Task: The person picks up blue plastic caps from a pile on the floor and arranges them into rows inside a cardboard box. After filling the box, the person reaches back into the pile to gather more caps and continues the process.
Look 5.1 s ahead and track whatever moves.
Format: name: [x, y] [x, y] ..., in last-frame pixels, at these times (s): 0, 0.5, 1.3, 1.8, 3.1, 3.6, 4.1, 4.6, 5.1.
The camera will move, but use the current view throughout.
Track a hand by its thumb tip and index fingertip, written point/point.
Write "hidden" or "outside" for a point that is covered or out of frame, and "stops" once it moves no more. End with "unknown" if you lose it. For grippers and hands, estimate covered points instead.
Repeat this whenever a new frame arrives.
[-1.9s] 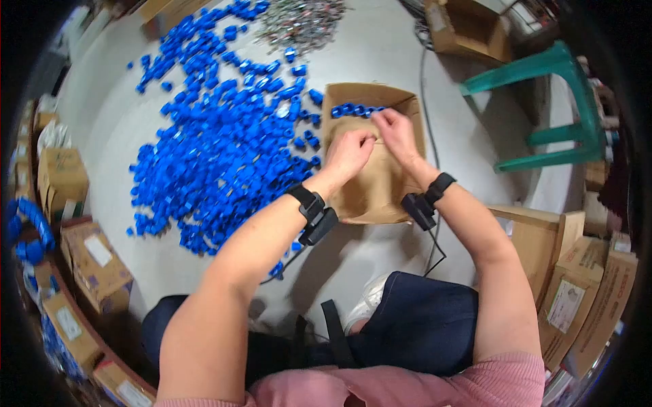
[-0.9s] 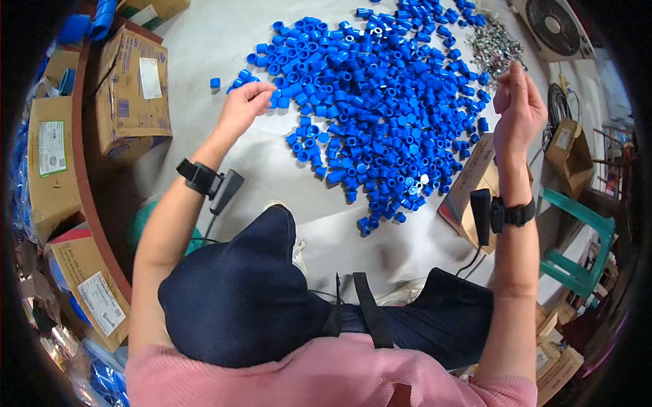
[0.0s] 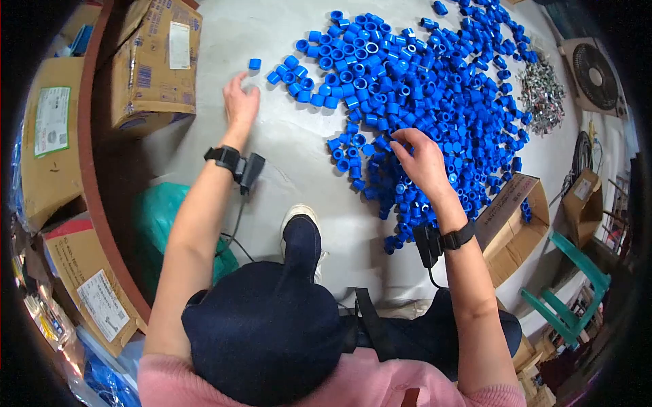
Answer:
blue plastic cap: [255, 64] [254, 64] [312, 39] [547, 186] [519, 221] [520, 207] [517, 197] stops
blue plastic cap: hidden [361, 138] [434, 131] [557, 209] [516, 194] stops
left hand: [256, 89]/[247, 75] [260, 64]/[257, 53] [323, 47]/[318, 32] [538, 194]/[545, 183] [514, 222]/[519, 213] [512, 215]/[512, 204] [509, 212]/[510, 197] [512, 215]/[514, 197] [524, 224]/[524, 220]
right hand: [396, 145]/[398, 140] [368, 148]/[364, 131] [433, 141]/[437, 123] [553, 215]/[557, 204] [518, 217]/[521, 207] [516, 210]/[521, 204] [513, 203]/[516, 202] [514, 204]/[514, 203] [514, 209]/[513, 208]

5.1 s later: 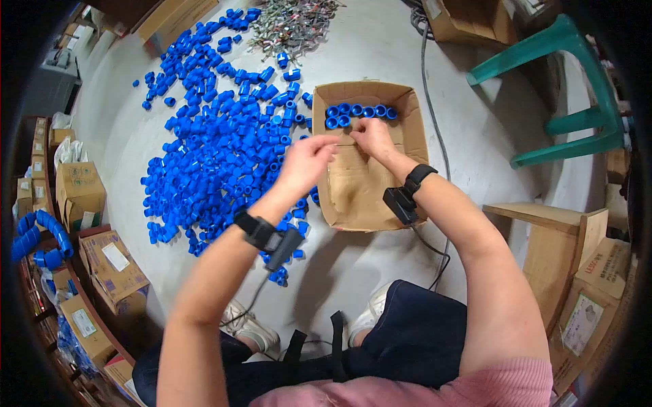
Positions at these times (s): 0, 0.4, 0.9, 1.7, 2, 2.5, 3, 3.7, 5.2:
blue plastic cap: hidden hidden hidden [171, 235] [171, 235] [174, 238] [180, 241] [187, 246] [183, 234]
left hand: [331, 147]/[337, 141] [150, 145]/[160, 143] [147, 203]/[149, 199] [155, 249]/[154, 245] [158, 243]/[156, 239] [166, 245]/[163, 239] [173, 242]/[169, 240] [182, 252]/[175, 247] [178, 240]/[173, 231]
right hand: [352, 134]/[356, 133] [346, 77]/[357, 96] [200, 199]/[217, 199] [206, 243]/[202, 233] [182, 239]/[175, 233] [186, 251]/[179, 246] [189, 225]/[188, 224] [192, 239]/[187, 231] [185, 239]/[183, 227]

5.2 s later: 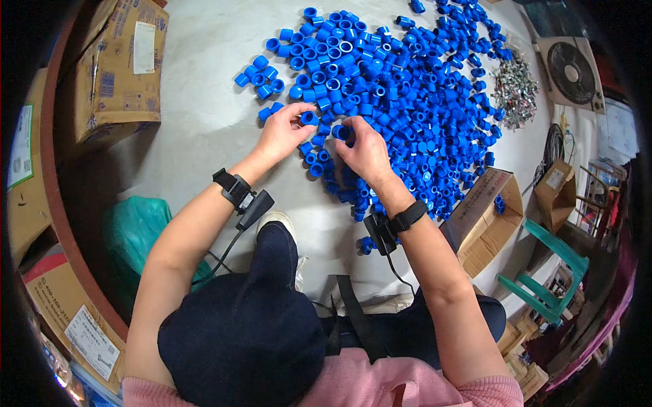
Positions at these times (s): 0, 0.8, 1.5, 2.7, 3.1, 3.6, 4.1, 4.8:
blue plastic cap: [308, 119] [543, 159] [501, 213] [488, 206] [495, 210] [489, 204] [492, 202] [493, 201]
blue plastic cap: [341, 132] [557, 186] [509, 222] [497, 201] stops
left hand: [316, 128]/[315, 109] [545, 183]/[555, 166] [502, 224]/[507, 212] [488, 212]/[493, 201] [489, 216]/[491, 203] [484, 214]/[484, 202] [485, 218]/[485, 207] [495, 221]/[496, 217]
right hand: [340, 142]/[348, 127] [546, 189]/[559, 178] [503, 223]/[508, 217] [489, 217]/[491, 208] [492, 214]/[495, 212] [487, 209]/[488, 209] stops

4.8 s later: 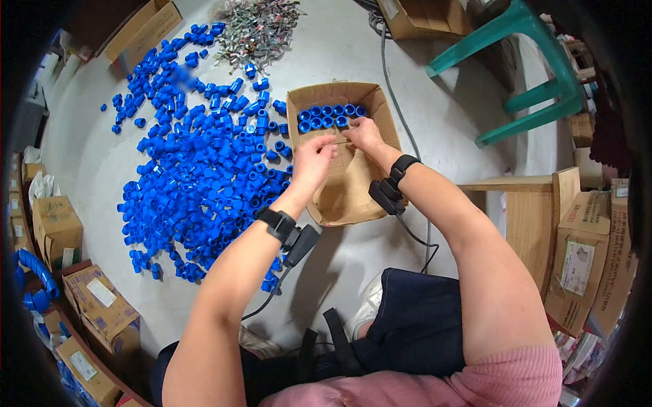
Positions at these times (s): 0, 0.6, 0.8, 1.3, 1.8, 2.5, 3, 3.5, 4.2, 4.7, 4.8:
blue plastic cap: hidden hidden hidden hidden [152, 279] [150, 279] [147, 286] [145, 289] [137, 275] [124, 169] [160, 141]
blue plastic cap: hidden hidden hidden [155, 269] [155, 269] [155, 269] [156, 274] [164, 293] [149, 268] [200, 90] [272, 56]
left hand: [330, 147]/[334, 139] [311, 136]/[318, 129] [257, 117]/[265, 118] [106, 215]/[118, 222] [138, 269]/[140, 266] [158, 278]/[151, 272] [157, 284]/[150, 277] [154, 282]/[153, 278] [137, 270]/[142, 262] [136, 166]/[143, 146] [175, 139]/[182, 118]
right hand: [344, 132]/[349, 129] [346, 126]/[349, 130] [338, 102]/[341, 113] [188, 119]/[215, 140] [143, 228]/[157, 231] [160, 264]/[156, 263] [156, 272]/[150, 271] [169, 295]/[160, 291] [148, 277]/[144, 265] [187, 112]/[200, 90] [261, 74]/[269, 57]

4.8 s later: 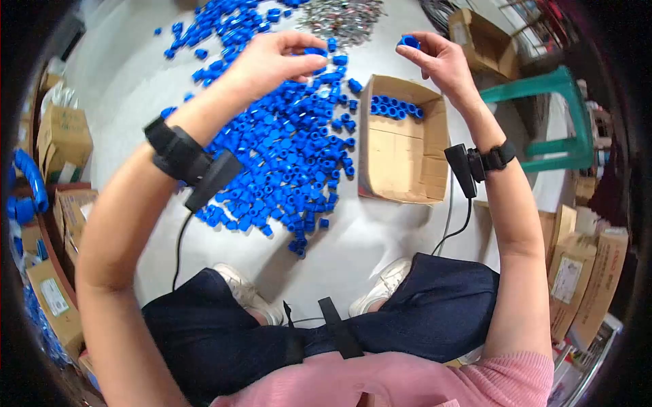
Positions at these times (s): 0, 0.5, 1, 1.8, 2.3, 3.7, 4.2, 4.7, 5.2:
blue plastic cap: [315, 54] [406, 130] [400, 135] [404, 133] [418, 124] hidden hidden hidden hidden
blue plastic cap: [409, 43] [419, 126] [411, 122] stops
left hand: [326, 61]/[327, 49] [409, 138]/[404, 125] [402, 143]/[396, 131] [402, 137]/[398, 126] [407, 142]/[403, 128] [244, 60]/[245, 66] [149, 146]/[149, 146] [163, 197]/[163, 194] [175, 198]/[180, 179]
right hand: [401, 51]/[404, 42] [415, 131]/[420, 125] [407, 126]/[414, 124] [406, 142]/[406, 131] [414, 126]/[420, 126] [366, 65]/[367, 79] [181, 124]/[200, 123] [194, 200]/[199, 195] [203, 199]/[194, 193]

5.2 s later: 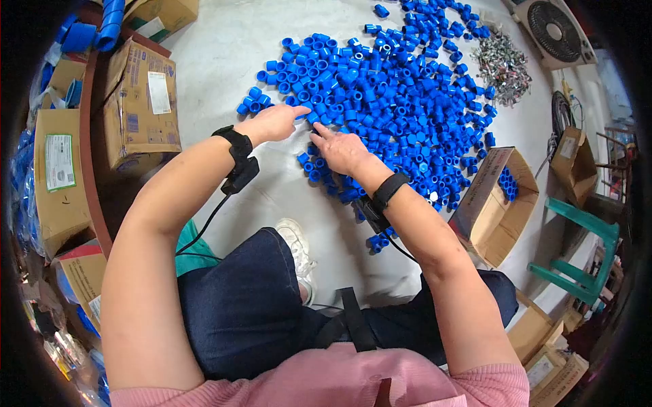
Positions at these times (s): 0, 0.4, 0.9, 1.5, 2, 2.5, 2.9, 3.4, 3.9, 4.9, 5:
blue plastic cap: hidden [318, 127] [314, 127] [323, 131] [319, 126] [410, 82] [557, 132] [542, 177] [510, 168] [506, 199] [504, 201]
blue plastic cap: hidden hidden hidden hidden [330, 123] [431, 91] [581, 144] [564, 195] [496, 187] [503, 182] [503, 182]
left hand: [293, 129]/[308, 112] [298, 129]/[304, 118] [305, 133]/[314, 119] [319, 140]/[321, 125] [319, 135]/[319, 122] [417, 92]/[421, 75] [565, 148]/[564, 135] [544, 191]/[546, 176] [513, 180]/[513, 163] [507, 207]/[510, 194] [505, 208]/[509, 196]
right hand: [330, 151]/[319, 138] [337, 130]/[337, 128] [336, 129]/[330, 121] [341, 135]/[340, 130] [341, 131]/[338, 119] [423, 99]/[425, 87] [579, 142]/[578, 130] [556, 196]/[562, 185] [490, 188]/[495, 185] [510, 204]/[512, 195] [506, 210]/[508, 199]

